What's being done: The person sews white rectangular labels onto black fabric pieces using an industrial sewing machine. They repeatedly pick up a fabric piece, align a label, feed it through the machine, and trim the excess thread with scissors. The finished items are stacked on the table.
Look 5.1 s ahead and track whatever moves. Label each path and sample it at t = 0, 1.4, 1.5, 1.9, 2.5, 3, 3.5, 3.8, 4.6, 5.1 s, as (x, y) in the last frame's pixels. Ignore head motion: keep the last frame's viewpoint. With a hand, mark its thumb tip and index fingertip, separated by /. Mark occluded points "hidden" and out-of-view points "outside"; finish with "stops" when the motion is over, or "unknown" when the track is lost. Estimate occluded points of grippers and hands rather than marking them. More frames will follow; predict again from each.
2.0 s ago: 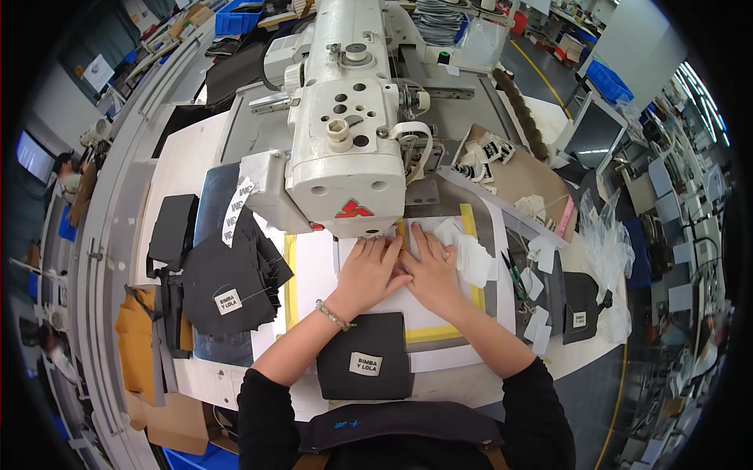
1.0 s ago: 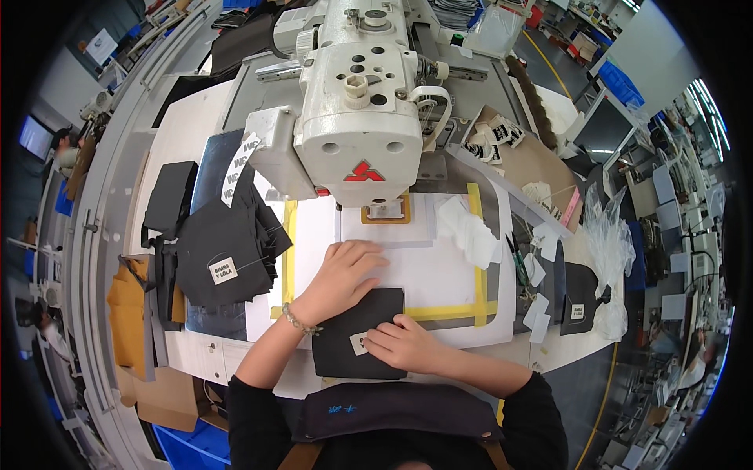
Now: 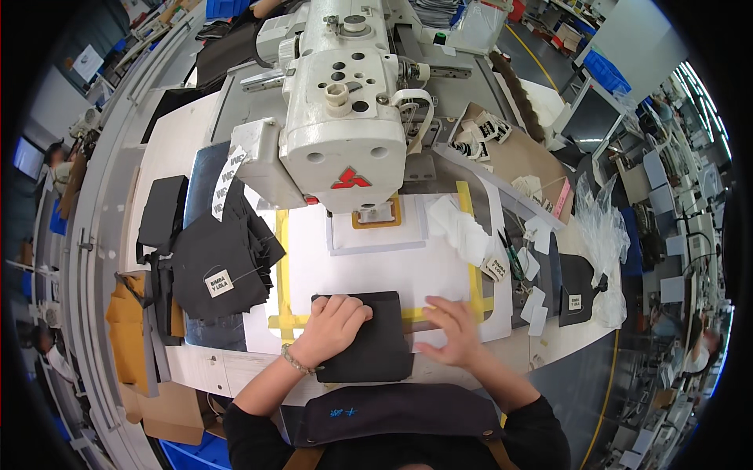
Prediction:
black fabric piece: (367, 337) (418, 228) (407, 226) (375, 226) (373, 226) (372, 229) stops
left hand: (360, 319)/(365, 313) (368, 264)/(377, 253) (358, 258)/(366, 246) (343, 249)/(345, 234) (333, 247)/(335, 240) (342, 262)/(335, 247) stops
right hand: (417, 335)/(422, 312) (444, 247)/(459, 201) (435, 253)/(446, 208) (409, 256)/(403, 240) (409, 252)/(402, 238) (412, 249)/(404, 240) (413, 254)/(407, 246) (424, 247)/(418, 239) (418, 247)/(412, 225) (417, 249)/(410, 225)

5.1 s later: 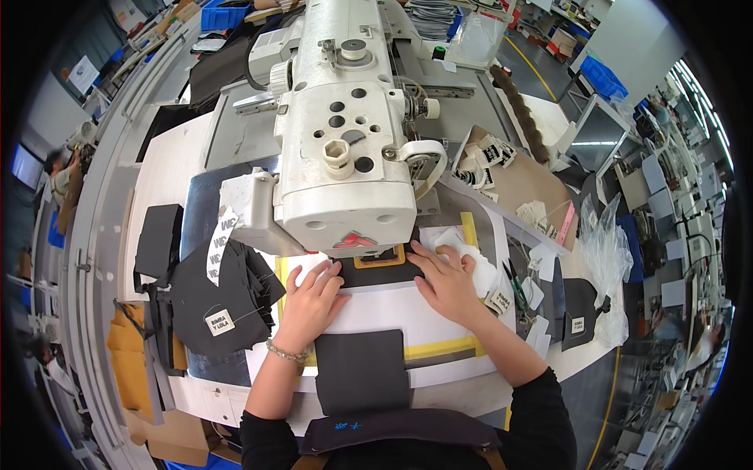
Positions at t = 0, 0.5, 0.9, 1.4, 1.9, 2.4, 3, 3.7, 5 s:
white printed brand label: hidden hidden hidden hidden hidden (495, 299) (501, 297) (392, 281) (376, 250)
left hand: (344, 297)/(339, 285) (344, 299)/(342, 290) (343, 297)/(341, 290) (344, 300)/(343, 283) (341, 293)/(341, 282) (335, 296)/(337, 284) (337, 295)/(338, 282) (374, 288)/(378, 282) (332, 241)/(338, 225)
right hand: (421, 282)/(414, 258) (419, 293)/(412, 283) (419, 290)/(416, 284) (420, 291)/(420, 280) (417, 293)/(416, 278) (477, 309)/(492, 278) (505, 309)/(510, 298) (389, 288)/(387, 280) (396, 259)/(383, 253)

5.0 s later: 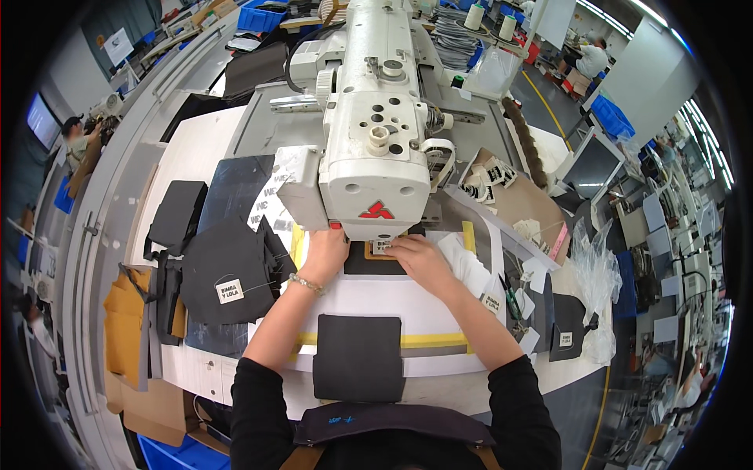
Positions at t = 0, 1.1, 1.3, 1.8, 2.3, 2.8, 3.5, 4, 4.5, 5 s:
left hand: (343, 237)/(350, 224) (365, 268)/(374, 254) (365, 264)/(376, 253) (359, 267)/(361, 241) (363, 266)/(359, 239) (362, 265)/(358, 240) (361, 264)/(359, 243) (358, 263)/(358, 243) (353, 247)/(355, 232) (353, 247)/(355, 234)

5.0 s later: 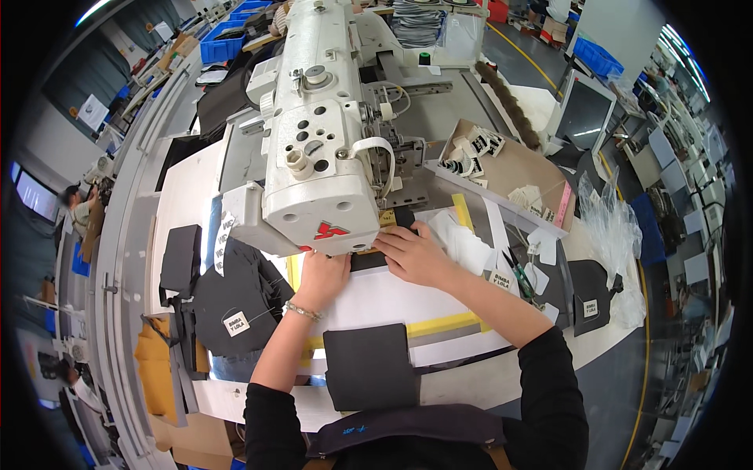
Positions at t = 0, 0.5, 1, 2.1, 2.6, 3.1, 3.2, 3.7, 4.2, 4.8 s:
black fabric piece: (368, 257) (368, 257) (368, 257) (368, 257) (368, 257) (363, 254) (363, 255) (354, 256) (377, 257) (368, 294)
white printed brand label: (366, 249) (365, 250) (361, 254) (365, 256) (369, 254) hidden hidden hidden (378, 246) (375, 302)
left hand: (348, 256)/(346, 242) (335, 267)/(334, 257) (342, 276)/(349, 260) (357, 272)/(364, 259) (354, 272)/(364, 260) (346, 260)/(349, 252) (347, 259)/(348, 252) (326, 272)/(323, 250) (345, 275)/(348, 269) (339, 331)/(345, 321)
right hand: (389, 259)/(379, 243) (390, 272)/(376, 255) (384, 276)/(373, 266) (385, 275)/(377, 267) (390, 279)/(384, 276) (388, 263)/(387, 263) (387, 263)/(387, 263) (398, 257)/(395, 255) (423, 262)/(423, 264) (424, 320)/(421, 317)

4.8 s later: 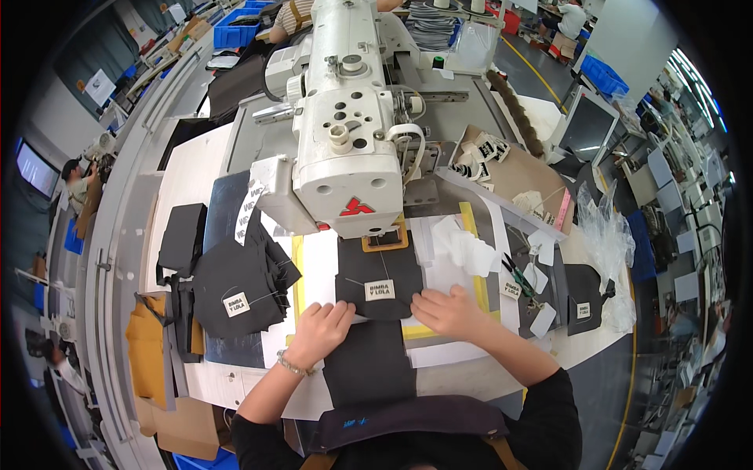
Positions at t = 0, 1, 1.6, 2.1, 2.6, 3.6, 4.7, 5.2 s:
black fabric piece: (379, 278) (377, 290) (351, 320) (350, 320) (330, 291) (238, 292) stops
white printed brand label: (379, 290) (379, 301) (371, 320) (370, 322) (319, 320) (245, 313) stops
green-handled thread snips: (518, 275) (515, 268) (440, 256) (388, 267) (409, 267) (525, 259) (531, 272) (531, 272)
white backing patch: hidden hidden hidden hidden hidden hidden (473, 260) (391, 284)
left hand: (341, 318)/(348, 308) (334, 320)/(345, 314) (375, 365)/(383, 357) (375, 368)/(384, 360) (312, 290)/(307, 273) (222, 320)/(210, 314) (364, 303)/(355, 279) (377, 290)/(377, 282)
right hand: (425, 310)/(423, 307) (516, 278)/(524, 270) (446, 265)/(444, 246) (402, 272)/(385, 265) (420, 272)/(415, 258) (518, 262)/(525, 244) (469, 276)/(479, 272) (401, 287)/(407, 284)

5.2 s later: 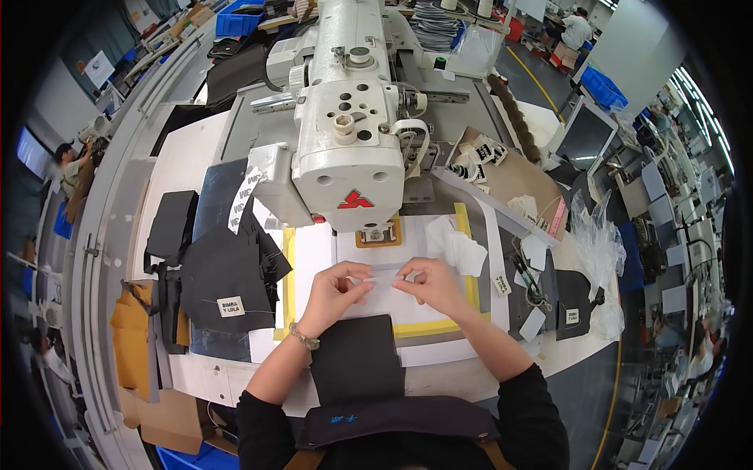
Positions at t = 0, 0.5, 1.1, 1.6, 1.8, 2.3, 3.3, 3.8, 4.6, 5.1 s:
white backing patch: (384, 281) (389, 258) (385, 261) (380, 285) (377, 292) (381, 314) (382, 310) (376, 316) (388, 316) (392, 317)
left hand: (369, 286)/(369, 279) (372, 275)/(376, 267) (367, 271)/(376, 262) (369, 283)/(370, 277) (367, 289)/(366, 283) (357, 309)/(349, 303) (376, 311)/(372, 287) (372, 308)/(373, 292) (375, 314)/(378, 306) (380, 321)/(384, 319)
right hand: (393, 285)/(399, 282) (407, 262)/(399, 255) (403, 279)/(397, 265) (389, 308)/(385, 277) (389, 307)/(386, 287) (404, 315)/(396, 312) (397, 309)/(401, 310) (399, 334)/(398, 324) (392, 328)/(391, 315) (397, 321)/(396, 314)

